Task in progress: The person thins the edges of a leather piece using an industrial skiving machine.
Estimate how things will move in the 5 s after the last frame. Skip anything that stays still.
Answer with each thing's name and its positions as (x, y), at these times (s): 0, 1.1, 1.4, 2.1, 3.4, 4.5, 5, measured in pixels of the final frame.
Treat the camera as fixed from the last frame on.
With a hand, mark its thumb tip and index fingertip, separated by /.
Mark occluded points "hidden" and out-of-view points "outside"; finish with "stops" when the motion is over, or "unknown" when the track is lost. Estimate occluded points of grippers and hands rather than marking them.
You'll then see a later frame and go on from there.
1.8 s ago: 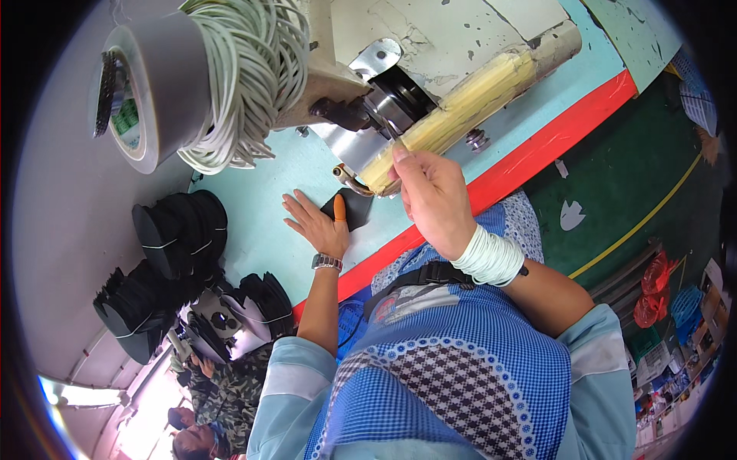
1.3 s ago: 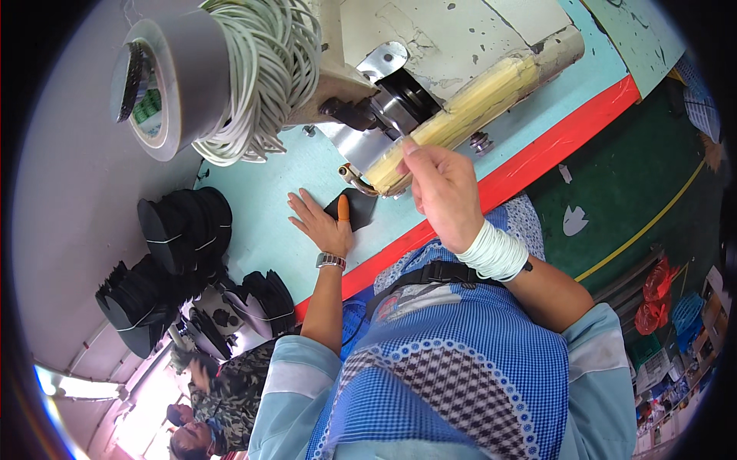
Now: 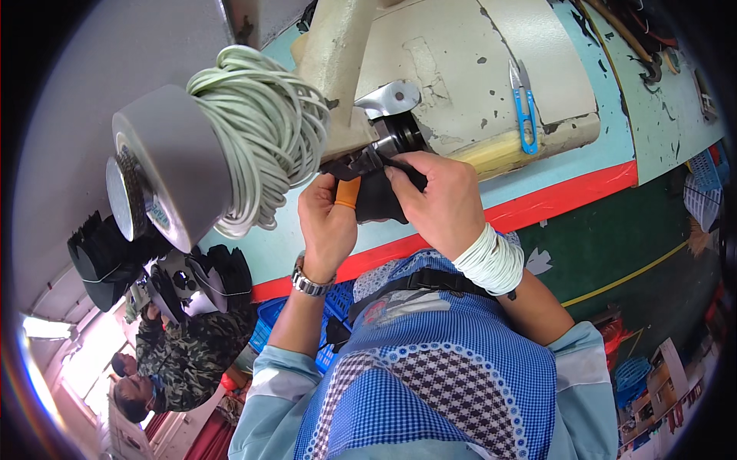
black leather piece: (380, 193) (378, 170) (396, 216) (380, 190) (403, 191) (392, 260) (336, 214)
blue thread snips: (524, 107) (524, 107) (524, 107) (524, 107) (524, 107) (521, 106) (528, 175)
left hand: (355, 176)/(365, 183) (353, 193)/(355, 177) (356, 218)/(357, 208) (353, 175)/(361, 168) (385, 181)/(390, 180) (377, 250)/(386, 224) (332, 221)/(326, 215)
right hand: (396, 174)/(395, 167) (394, 181)/(384, 162) (401, 202)/(391, 184) (397, 165)/(398, 157) (416, 157)/(425, 148) (511, 131)/(512, 113) (492, 165)/(480, 130)

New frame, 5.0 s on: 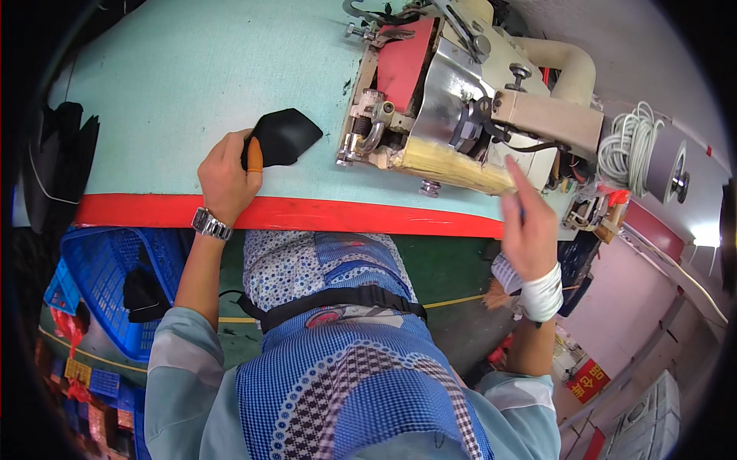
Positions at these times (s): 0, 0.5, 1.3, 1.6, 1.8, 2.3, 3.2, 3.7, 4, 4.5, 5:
black leather piece: (282, 137) (275, 128) (268, 105) (261, 100) (255, 84) (256, 84) (279, 114) stops
blue thread snips: (519, 207) (474, 141) (475, 146) (467, 154) (466, 154) (472, 149) (417, 280) (447, 305) (438, 301) (415, 290) (440, 286)
left hand: (250, 144)/(250, 132) (236, 141)/(235, 128) (226, 129)/(230, 108) (215, 122)/(221, 101) (205, 104)/(214, 79) (205, 101)/(216, 77) (382, 313)/(383, 294) (314, 245)/(318, 250) (354, 300)/(373, 266) (381, 288)/(377, 271) (366, 255)/(372, 235)
right hand: (513, 191)/(514, 166) (477, 157)/(494, 149) (476, 166)/(493, 154) (466, 174)/(483, 162) (465, 173)/(482, 162) (470, 167)/(492, 164) (412, 305)/(415, 275) (434, 320)/(454, 292) (420, 318)/(439, 285) (405, 305)/(426, 278) (422, 295)/(447, 274)

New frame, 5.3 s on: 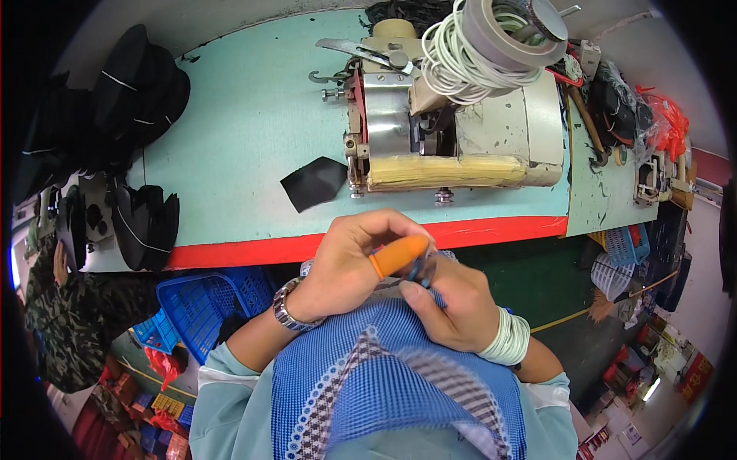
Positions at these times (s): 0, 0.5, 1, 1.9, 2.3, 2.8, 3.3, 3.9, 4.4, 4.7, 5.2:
blue thread snips: (419, 267) (414, 249) (428, 243) (427, 235) (428, 214) (422, 229) (423, 234) (425, 230) (426, 222) (426, 240) (424, 225)
left hand: (413, 244)/(426, 229) (407, 245)/(416, 240) (414, 253)/(418, 246) (413, 249)/(418, 234) (411, 231)/(412, 220) (409, 220)/(416, 228) (409, 238)/(415, 227) (412, 235)/(416, 228) (412, 231)/(415, 225) (415, 231)/(420, 228) (417, 220)/(420, 223)
right hand: (411, 279)/(417, 270) (439, 265)/(435, 257) (456, 237)/(448, 224) (446, 226)/(453, 212) (445, 201)/(457, 188) (446, 211)/(449, 189) (441, 216)/(445, 196) (444, 207)/(447, 201) (442, 203)/(444, 202) (433, 209)/(454, 203) (516, 213)/(512, 234)

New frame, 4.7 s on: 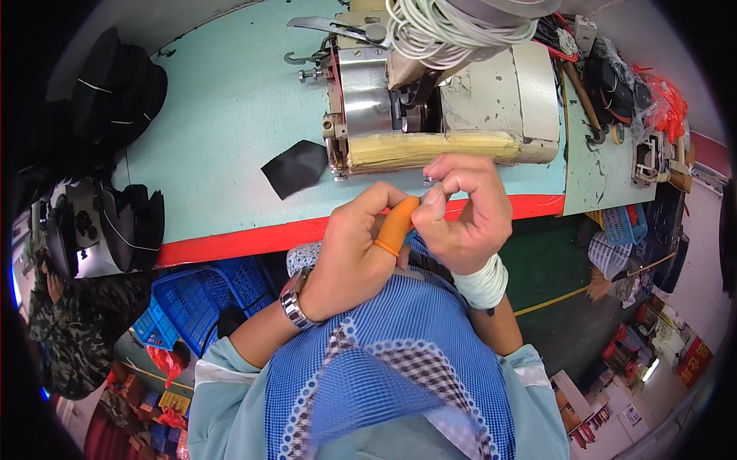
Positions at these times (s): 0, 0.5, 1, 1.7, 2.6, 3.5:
blue thread snips: (415, 224) (412, 209) (537, 185) hidden hidden (561, 165)
left hand: (402, 217)/(407, 213) (404, 205)/(407, 207) (377, 191)/(376, 171) (312, 180)/(277, 159) (324, 185)/(292, 164) (282, 84)/(258, 67)
right hand: (421, 193)/(443, 186) (511, 196)/(507, 219) (521, 189)/(513, 185) (437, 132)/(456, 115) (428, 123)/(437, 126) outside

